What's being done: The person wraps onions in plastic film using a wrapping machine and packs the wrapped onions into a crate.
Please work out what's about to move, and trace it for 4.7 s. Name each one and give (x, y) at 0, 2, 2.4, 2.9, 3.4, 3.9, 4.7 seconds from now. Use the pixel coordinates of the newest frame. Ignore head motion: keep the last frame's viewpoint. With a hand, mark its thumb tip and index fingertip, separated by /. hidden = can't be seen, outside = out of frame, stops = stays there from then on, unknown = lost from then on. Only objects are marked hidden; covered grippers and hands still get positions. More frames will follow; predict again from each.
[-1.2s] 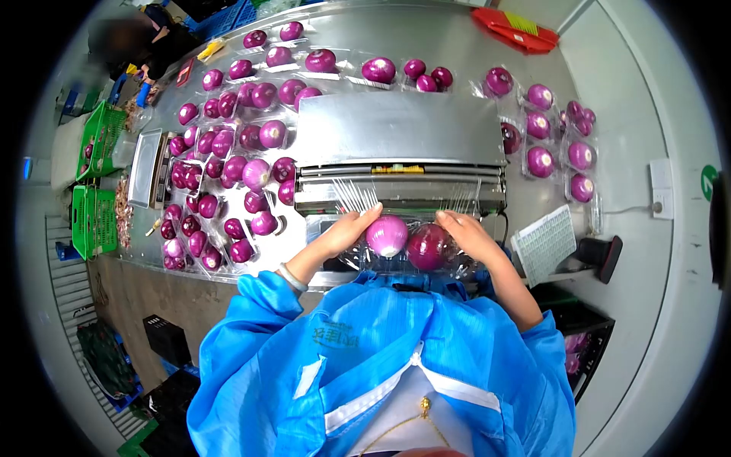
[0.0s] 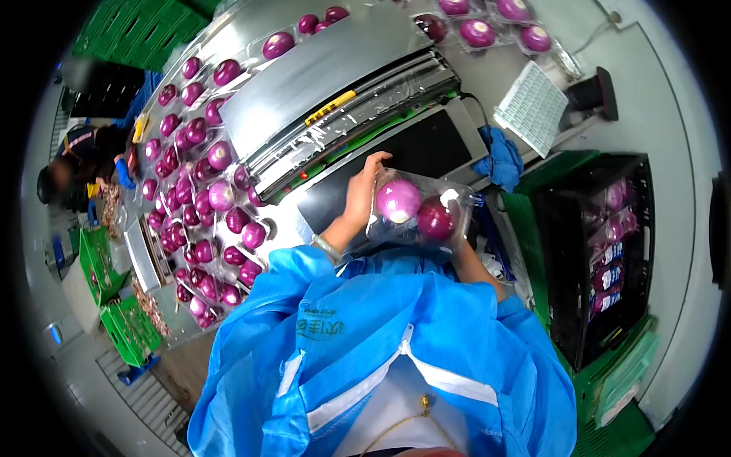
clear tray of two red onions: (417, 210) (621, 254) stops
clear tray of two red onions: (202, 282) (202, 282) (202, 282) (204, 281) (198, 289) (249, 102) (314, 71)
left hand: (389, 168)/(388, 156) (501, 201)/(502, 202) (262, 264)/(257, 260) (215, 275)/(222, 273) (223, 296)/(215, 295) (237, 148)/(234, 131) (285, 149)/(280, 155)
right hand: (435, 191)/(431, 186) (635, 260)/(640, 260) (613, 177)/(610, 167) (426, 183)/(417, 183) (392, 171)/(387, 172) (300, 77)/(293, 66) (398, 83)/(411, 80)

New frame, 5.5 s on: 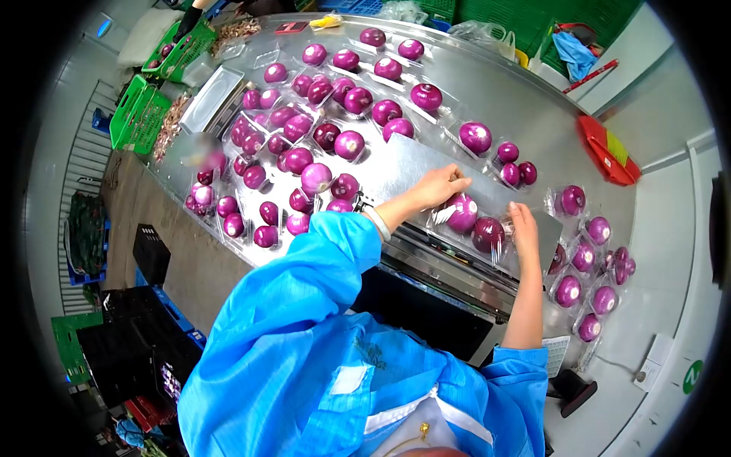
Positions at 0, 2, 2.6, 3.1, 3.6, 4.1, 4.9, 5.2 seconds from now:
clear tray of two red onions: (474, 224) (414, 370) outside outside outside outside hidden hidden
clear plastic wrapping film: (471, 223) (437, 256) stops
left hand: (468, 184)/(460, 183) (426, 353)/(442, 339) outside outside outside outside (291, 252)/(291, 243) (269, 247)/(273, 250)
right hand: (514, 206)/(510, 210) (419, 372)/(421, 361) outside outside outside outside (436, 434)/(446, 429) (398, 396)/(400, 389)

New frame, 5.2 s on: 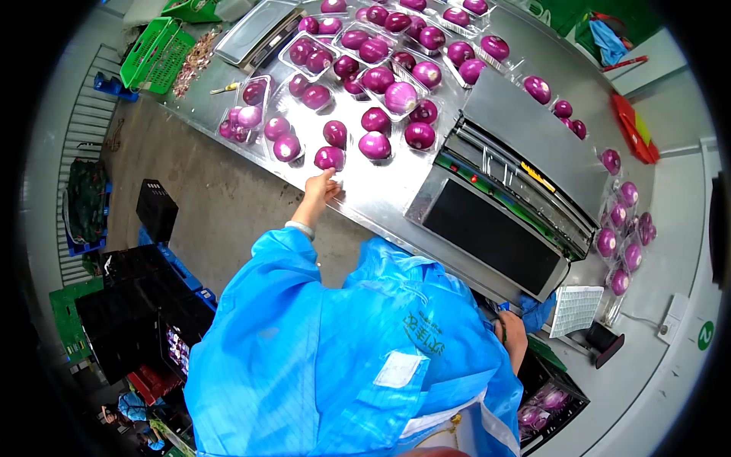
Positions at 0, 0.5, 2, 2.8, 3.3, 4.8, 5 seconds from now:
clear tray of two red onions: (332, 146) (312, 167) (564, 163) (561, 164) (536, 239) (473, 348) (515, 392)
clear plastic wrapping film: (514, 185) (514, 185) (520, 201) (543, 162) (528, 212) hidden hidden
left hand: (333, 170)/(334, 176) (306, 193)/(302, 186) (509, 161)/(499, 162) (569, 135)/(555, 135) (546, 189)/(512, 207) (529, 346)/(544, 339) (537, 399)/(547, 388)
right hand: (499, 324)/(503, 315) (489, 295)/(491, 287) (578, 225)/(578, 233) (588, 154)/(578, 163) (579, 225)/(561, 232) (489, 320)/(484, 311) (519, 350)/(517, 348)

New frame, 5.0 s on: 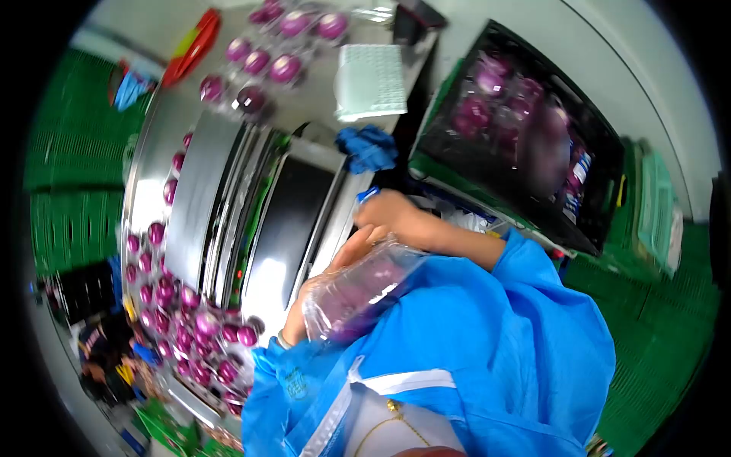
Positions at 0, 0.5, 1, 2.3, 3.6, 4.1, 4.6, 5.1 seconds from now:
clear tray of two red onions: (360, 295) (555, 163) (566, 144) hidden hidden hidden hidden hidden
clear tray of two red onions: (206, 328) (206, 328) (206, 328) (206, 328) (169, 298) (181, 207) (175, 210) (175, 210)
clear plastic wrapping film: hidden hidden hidden (243, 224) (243, 224) (243, 224) (252, 219) (184, 210)
left hand: (354, 276)/(368, 224) (525, 162)/(528, 149) (559, 143)/(569, 126) (239, 354)/(237, 353) (181, 328)/(178, 328) (169, 228)/(167, 219) (206, 275)/(209, 282) (125, 285)/(131, 280)
right hand: (359, 232)/(363, 229) (593, 150)/(576, 141) (594, 136)/(585, 138) (318, 235)/(312, 234) (187, 230)/(173, 229) (205, 174)/(198, 167) (241, 158)/(247, 144) (163, 119)/(165, 130)

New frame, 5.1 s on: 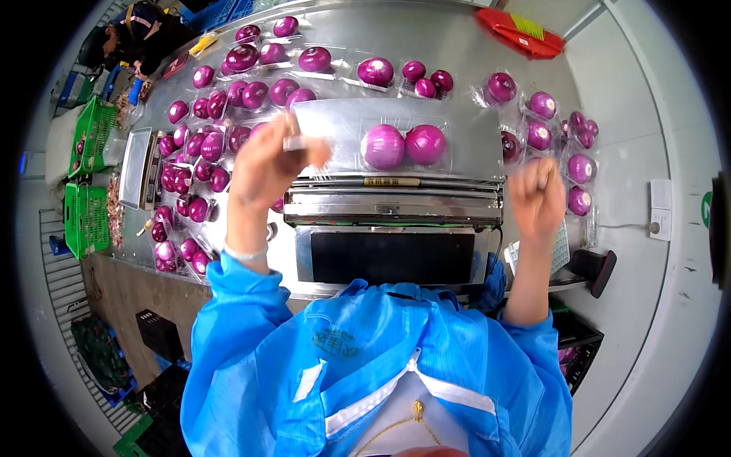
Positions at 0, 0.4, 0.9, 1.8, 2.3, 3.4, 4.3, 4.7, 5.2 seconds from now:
clear tray of two red onions: (404, 146) (404, 148) (409, 175) (404, 261) (401, 294) (473, 444) (527, 442) (527, 436) (532, 438)
clear plastic wrapping film: (411, 163) (406, 148) (412, 179) (391, 198) stops
left hand: (282, 124)/(297, 133) (373, 108)/(366, 110) (370, 142)/(369, 173) (336, 243)/(330, 237) (387, 255)/(400, 243) (470, 414)/(479, 402) (512, 420)/(527, 425) stops
right hand: (551, 165)/(539, 171) (434, 108)/(435, 117) (449, 145)/(441, 162) (468, 270)/(474, 265) (443, 294)/(440, 285) (492, 448)/(500, 428) (534, 445)/(534, 446) (533, 439)/(533, 440) (531, 433)/(535, 438)

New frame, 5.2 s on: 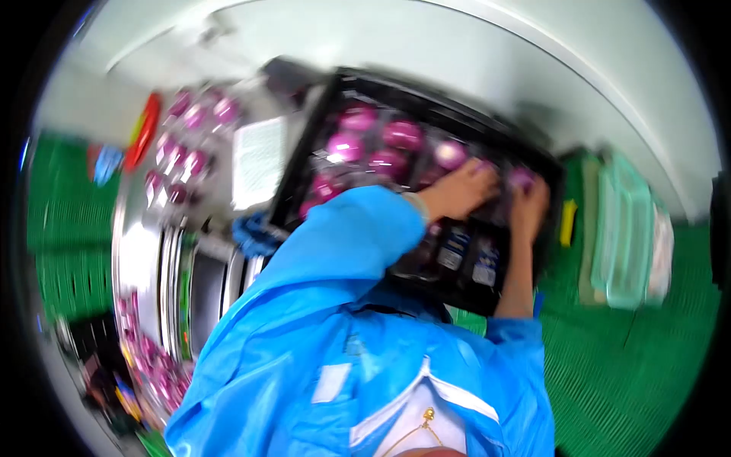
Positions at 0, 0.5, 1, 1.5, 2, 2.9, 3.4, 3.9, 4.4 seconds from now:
clear tray of two red onions: (520, 189) (421, 295) hidden hidden hidden hidden hidden hidden hidden
clear tray of two red onions: (199, 379) (199, 379) (199, 379) (205, 389) (138, 363) (133, 290) (133, 290) (134, 291) (153, 318)
clear plastic wrapping film: (185, 295) (185, 295) (185, 295) (185, 295) (185, 295) (189, 295) (125, 289) (163, 277) (178, 292)
left hand: (470, 215)/(498, 189) (216, 286)/(203, 266) (222, 392)/(222, 395) (218, 399)/(215, 398) (149, 380)/(145, 377) (164, 336)/(166, 341) (102, 334)/(104, 333) (130, 292)/(141, 290) (150, 322)/(173, 333)
right hand: (520, 184)/(539, 175) (316, 274)/(309, 266) (213, 321)/(207, 315) (202, 340)/(198, 337) (137, 327)/(131, 321) (164, 255)/(165, 244) (97, 250)/(99, 255) (130, 271)/(143, 265) (145, 290)/(159, 288)

